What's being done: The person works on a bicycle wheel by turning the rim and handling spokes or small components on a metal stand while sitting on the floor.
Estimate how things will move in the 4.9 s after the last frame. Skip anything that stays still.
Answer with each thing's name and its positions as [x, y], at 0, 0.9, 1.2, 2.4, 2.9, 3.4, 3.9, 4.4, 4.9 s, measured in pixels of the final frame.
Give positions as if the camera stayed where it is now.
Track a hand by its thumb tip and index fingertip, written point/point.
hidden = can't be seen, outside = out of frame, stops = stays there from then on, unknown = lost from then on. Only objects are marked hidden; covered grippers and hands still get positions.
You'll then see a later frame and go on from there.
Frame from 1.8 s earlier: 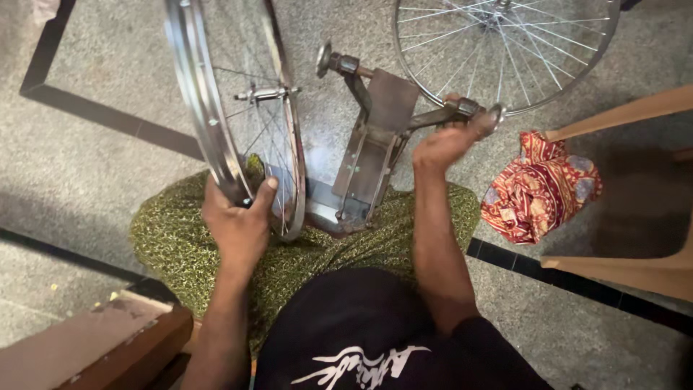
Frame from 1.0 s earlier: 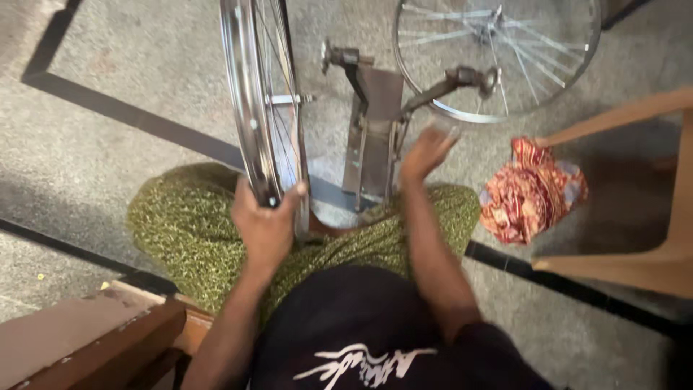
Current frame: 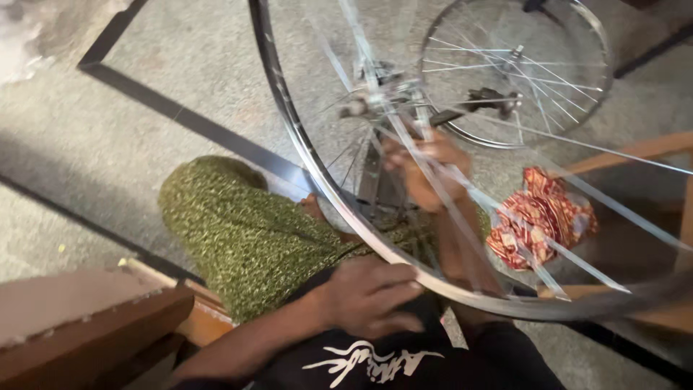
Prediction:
chrome spoked bicycle wheel: [417, 114] [481, 125] [449, 122] [448, 131] [440, 133] [444, 132] [439, 127] [434, 122] [443, 128]
metal wheel truing stand: [388, 152] [388, 152] [388, 152] [406, 140] [397, 142] [389, 145] [394, 143] [397, 141] [407, 140]
left hand: [417, 328]/[411, 287] [389, 233]/[382, 229] [373, 243]/[375, 242] [366, 68]/[365, 89] [361, 69]/[355, 97] [342, 70]/[339, 104] [355, 67]/[353, 92] [354, 61]/[346, 100] [338, 45]/[361, 73]
right hand: [428, 149]/[394, 122] [473, 159]/[477, 141] [425, 145]/[435, 140] [420, 149]/[423, 148] [425, 149]/[423, 150] [425, 145]/[419, 149] [425, 143]/[415, 148] [436, 139]/[423, 144] [431, 143]/[419, 151]

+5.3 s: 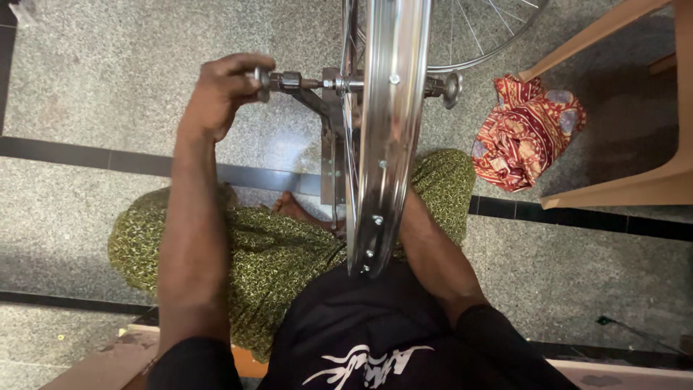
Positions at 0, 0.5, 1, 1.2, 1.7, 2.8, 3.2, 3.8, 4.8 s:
chrome spoked bicycle wheel: [379, 87] [381, 83] [389, 81] [384, 77] [335, 59] [331, 68] [330, 70] [344, 71] [355, 74]
metal wheel truing stand: [337, 126] [336, 125] [339, 123] [341, 118] [362, 104] [372, 92] [364, 98] [373, 85] [321, 110]
small ring-shaped metal spoke wrench: hidden hidden [448, 132] [457, 95] [437, 32] [454, 29] [456, 30] [464, 40] [382, 149]
left hand: [256, 76]/[272, 64] [287, 28]/[273, 21] [281, 26]/[275, 36] [287, 34]/[284, 35] outside unknown
right hand: [369, 114]/[362, 129] [367, 111]/[363, 127] [418, 115]/[425, 127] [428, 92]/[437, 75] [423, 43]/[431, 63] [433, 38]/[433, 49] [435, 34]/[432, 47] [442, 37]/[435, 48] [378, 155]/[382, 154]

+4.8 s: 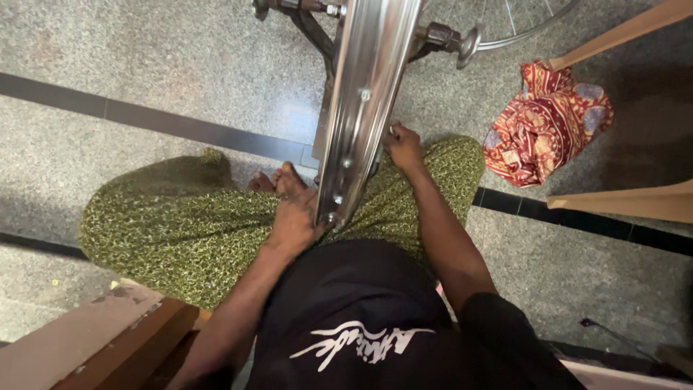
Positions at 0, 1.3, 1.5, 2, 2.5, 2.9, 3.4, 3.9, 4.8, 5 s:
chrome spoked bicycle wheel: [371, 49] [374, 50] [373, 48] [340, 102] [340, 115] [357, 97] [443, 5] outside outside outside
metal wheel truing stand: [332, 81] [332, 81] [332, 81] [332, 81] [332, 81] [383, 67] [351, 68] [369, 88] stops
small ring-shaped metal spoke wrench: [391, 131] [386, 148] [388, 143] [357, 175] [358, 218] [365, 259] [578, 154] outside outside outside
left hand: [325, 223]/[326, 199] [324, 213]/[329, 195] [327, 209]/[330, 191] [295, 216]/[306, 208] [296, 239]/[325, 205] [278, 144]/[361, 77] outside outside outside outside
right hand: [387, 138]/[391, 136] [377, 149]/[379, 141] [381, 146]/[381, 138] [349, 172]/[350, 165] [328, 245]/[338, 227] [298, 253]/[324, 219] [514, 119]/[552, 120] outside outside outside

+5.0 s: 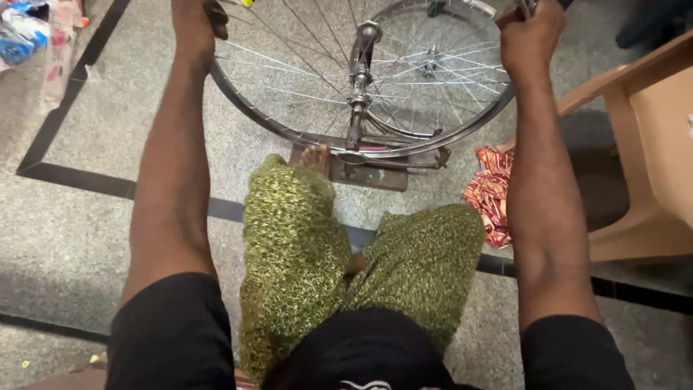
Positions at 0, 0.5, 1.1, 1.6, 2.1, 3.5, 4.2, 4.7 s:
small ring-shaped metal spoke wrench: [527, 8] [524, 9] outside [539, 1] [538, 3] [539, 8] stops
right hand: [515, 22]/[520, 16] [514, 23]/[517, 19] [504, 18]/[516, 27] [503, 16]/[510, 17] [502, 20]/[507, 20] [500, 19]/[510, 15] [498, 20]/[511, 13] [499, 25]/[511, 13]

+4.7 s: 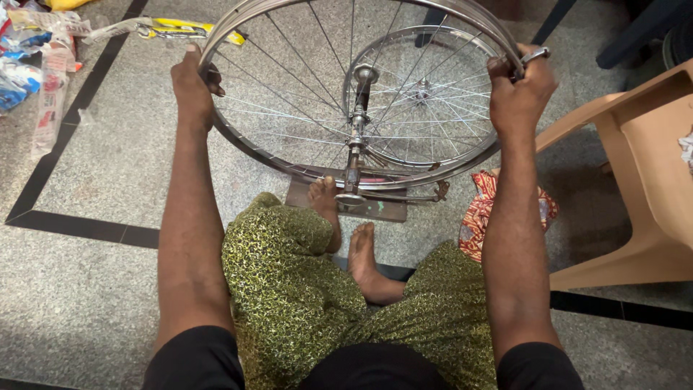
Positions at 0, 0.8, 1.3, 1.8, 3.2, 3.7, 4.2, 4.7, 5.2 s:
chrome spoked bicycle wheel: [358, 91] [358, 103] [357, 109] [360, 105] [363, 119] [344, 157] [307, 143] [299, 134] [301, 151]
metal wheel truing stand: [351, 188] [351, 188] [351, 188] [351, 188] [351, 188] [326, 225] [337, 149] [325, 111] [325, 111]
small ring-shaped metal spoke wrench: [535, 54] [533, 67] [536, 76] [538, 85] [532, 87] [464, 154] [414, 204] [375, 243] [379, 239]
right hand: [495, 66]/[506, 55] [497, 77]/[502, 77] [497, 87]/[496, 86] [501, 91]/[506, 107] [498, 103]/[499, 111] [392, 285]/[397, 274] [338, 271]/[331, 254] [367, 246]/[368, 248] [374, 235]/[375, 245]

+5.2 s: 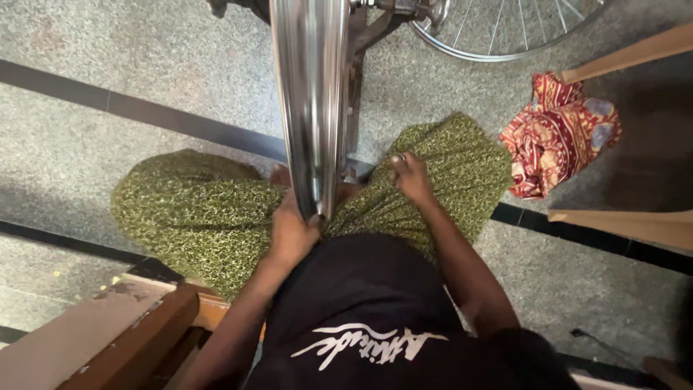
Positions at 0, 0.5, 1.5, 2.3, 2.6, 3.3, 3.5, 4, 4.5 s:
chrome spoked bicycle wheel: [312, 43] [329, 43] [310, 43] [315, 65] [307, 94] [299, 91] [310, 65] [297, 6] outside
small ring-shaped metal spoke wrench: [398, 161] [389, 156] [388, 157] [357, 140] hidden hidden hidden hidden hidden
left hand: [314, 212]/[313, 191] [311, 212]/[310, 188] [317, 214]/[305, 206] [296, 196]/[301, 191] [295, 166]/[304, 167] [298, 178]/[306, 173] [267, 198]/[287, 179] [272, 144]/[262, 114] [267, 77]/outside
right hand: [394, 156]/[393, 167] [388, 151]/[381, 158] [390, 157]/[387, 147] [364, 145]/[364, 132] [334, 164]/[330, 157] [324, 186]/[318, 175] [306, 204]/[286, 185] [310, 113]/[289, 75] [307, 74]/[316, 48]

